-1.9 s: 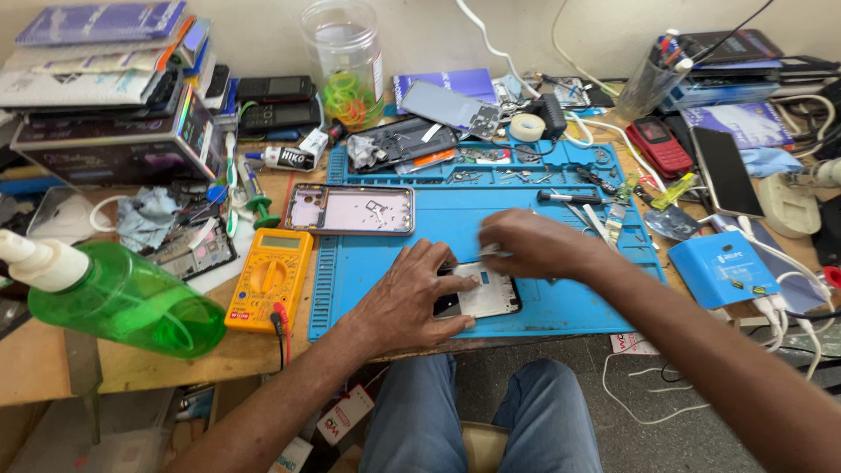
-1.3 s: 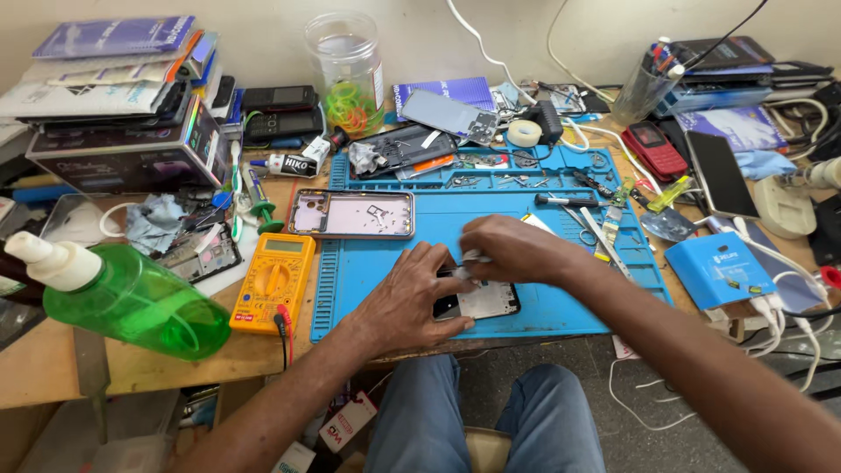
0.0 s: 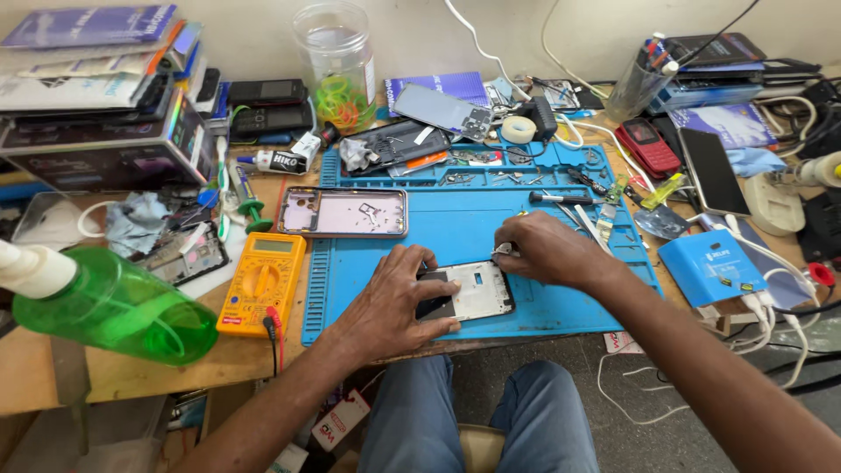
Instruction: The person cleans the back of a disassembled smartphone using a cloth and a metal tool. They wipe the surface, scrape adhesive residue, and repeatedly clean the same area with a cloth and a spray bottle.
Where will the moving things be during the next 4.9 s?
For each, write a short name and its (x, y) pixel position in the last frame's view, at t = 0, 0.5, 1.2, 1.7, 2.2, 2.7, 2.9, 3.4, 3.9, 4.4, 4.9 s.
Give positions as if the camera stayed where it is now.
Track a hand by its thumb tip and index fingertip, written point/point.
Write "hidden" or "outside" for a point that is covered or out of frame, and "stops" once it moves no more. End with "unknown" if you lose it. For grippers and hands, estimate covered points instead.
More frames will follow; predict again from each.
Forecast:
disassembled smartphone with silver and black plate: (453, 292) (450, 290) (449, 290) (448, 306) (450, 301) (452, 295) (438, 295) (430, 294) (454, 304) stops
small crumpled white cloth: (503, 250) (509, 255) (539, 237) (526, 245) (514, 252) (502, 259) (497, 259) (515, 250) (544, 265) (564, 268) (559, 267)
left hand: (456, 329)/(454, 288) (453, 329)/(450, 290) (453, 327)/(451, 285) (433, 335)/(437, 295) unknown
right hand: (502, 265)/(507, 257) (501, 265)/(512, 247) (518, 247)/(522, 239) (500, 274)/(493, 268) (473, 289)/(483, 286) (495, 263)/(508, 261) (493, 265)/(509, 262) (507, 252)/(515, 252) (540, 278)/(540, 267) (558, 276)/(558, 266) (554, 277)/(554, 268)

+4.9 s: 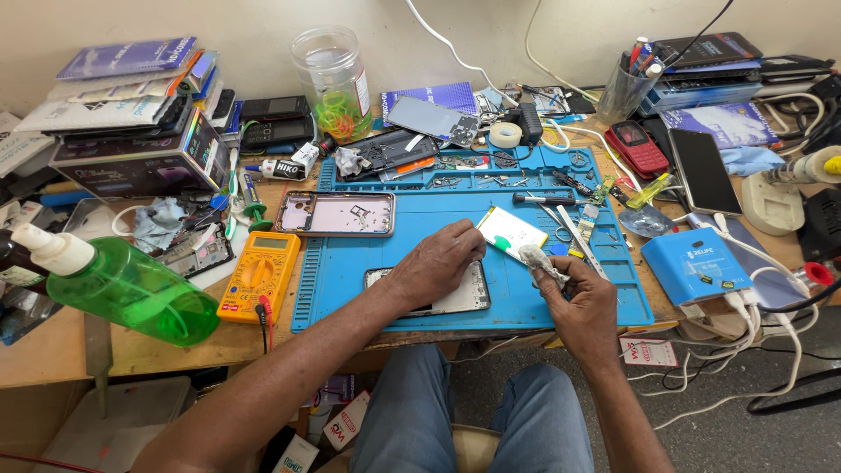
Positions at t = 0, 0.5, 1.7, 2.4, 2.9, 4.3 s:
disassembled smartphone with silver and black plate: (440, 300) (440, 300) (437, 279) (431, 276) stops
small crumpled white cloth: (541, 263) (540, 265) (501, 272) (502, 271) (485, 268) (477, 260)
left hand: (476, 256)/(476, 254) (403, 332)/(393, 322) (419, 307)/(434, 276) (416, 304)/(429, 274) stops
right hand: (537, 272)/(537, 264) (539, 270)/(537, 263) (499, 280)/(503, 274) (492, 280)/(490, 271) (478, 269)/(482, 268) (479, 271)/(484, 266)

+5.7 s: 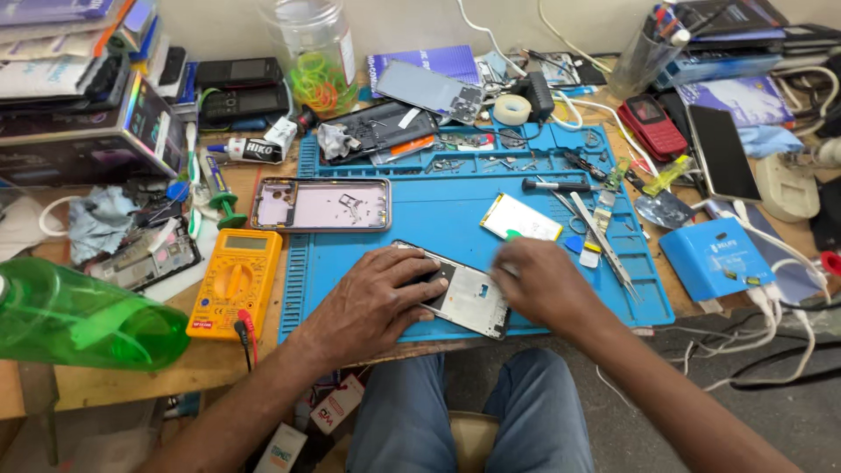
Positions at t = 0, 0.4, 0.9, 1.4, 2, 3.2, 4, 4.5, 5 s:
small crumpled white cloth: (506, 269) (494, 271) (478, 266) (502, 268) (494, 269) (513, 260) (545, 273) (547, 287) (574, 308)
left hand: (431, 319)/(443, 286) (432, 321)/(443, 285) (435, 318)/(445, 286) (433, 319)/(443, 288) (431, 322)/(442, 288) (429, 319)/(440, 286) (429, 318)/(439, 285) (427, 318)/(442, 276) (448, 316)/(450, 262)
right hand: (496, 277)/(499, 271) (491, 269)/(494, 266) (493, 272)/(497, 268) (492, 275)/(494, 271) (493, 276)/(495, 274) (503, 267)/(515, 259) (549, 270)/(551, 262) (549, 283)/(552, 278) (583, 307)/(576, 292)

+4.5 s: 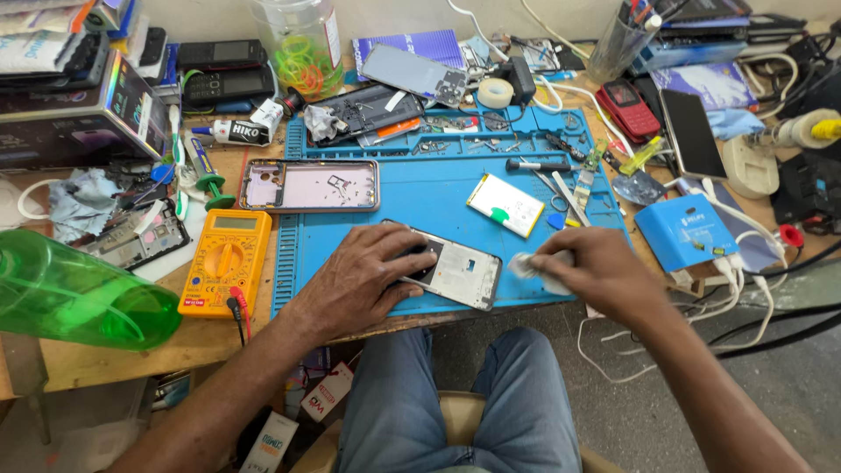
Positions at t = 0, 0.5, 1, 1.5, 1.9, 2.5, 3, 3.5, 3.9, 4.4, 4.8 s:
disassembled smartphone with silver and black plate: (440, 267) (437, 256) (431, 261) (431, 260) (435, 258) (449, 254) (449, 253) (448, 253) (452, 250) (441, 255) (424, 268)
small crumpled white cloth: (536, 268) (563, 289) (502, 264) (494, 256) (514, 269) (510, 271) (497, 269) (495, 270) (483, 235) (489, 267) (461, 280)
left hand: (420, 298)/(435, 256) (441, 295)/(442, 242) (443, 295)/(437, 246) (442, 294)/(435, 248) (441, 296)/(444, 244) (456, 290)/(476, 252) (455, 290)/(473, 250) (451, 288)/(471, 251) (452, 288)/(472, 254) (446, 291)/(468, 254) (431, 302)/(451, 267)
right hand: (538, 264)/(541, 259) (571, 286)/(564, 273) (485, 252)/(493, 247) (482, 246)/(491, 245) (511, 261)/(512, 255) (506, 261)/(505, 252) (482, 250)/(492, 248) (481, 254)/(492, 249) (480, 240)/(490, 235) (479, 255)/(490, 248) (460, 274)/(479, 273)

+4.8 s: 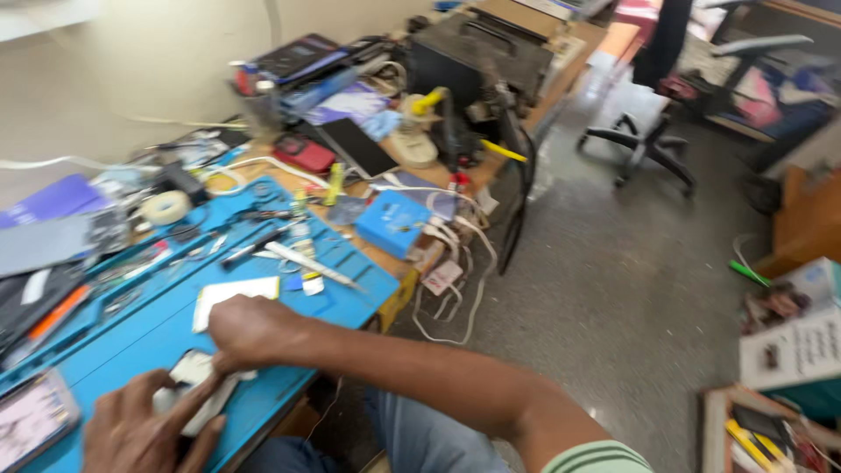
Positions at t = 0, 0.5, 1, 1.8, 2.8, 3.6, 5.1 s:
disassembled smartphone with silver and black plate: (184, 397) (179, 379) (171, 376) (155, 380) stops
small crumpled white cloth: (240, 373) (230, 370) (271, 329) (157, 243) (128, 250) stops
slim pointed metal tool: (315, 267) (315, 267) (315, 267) (315, 267) (330, 312) (310, 345) (304, 346)
left hand: (218, 420)/(215, 373) (194, 412)/(188, 370) (192, 409)/(197, 358) (184, 414)/(187, 362) stops
right hand: (228, 373)/(251, 355) (213, 365)/(231, 356) (273, 323)/(261, 313) (252, 239)/(245, 218) (276, 325)/(280, 316) (249, 358)/(240, 346) (246, 357)/(237, 347)

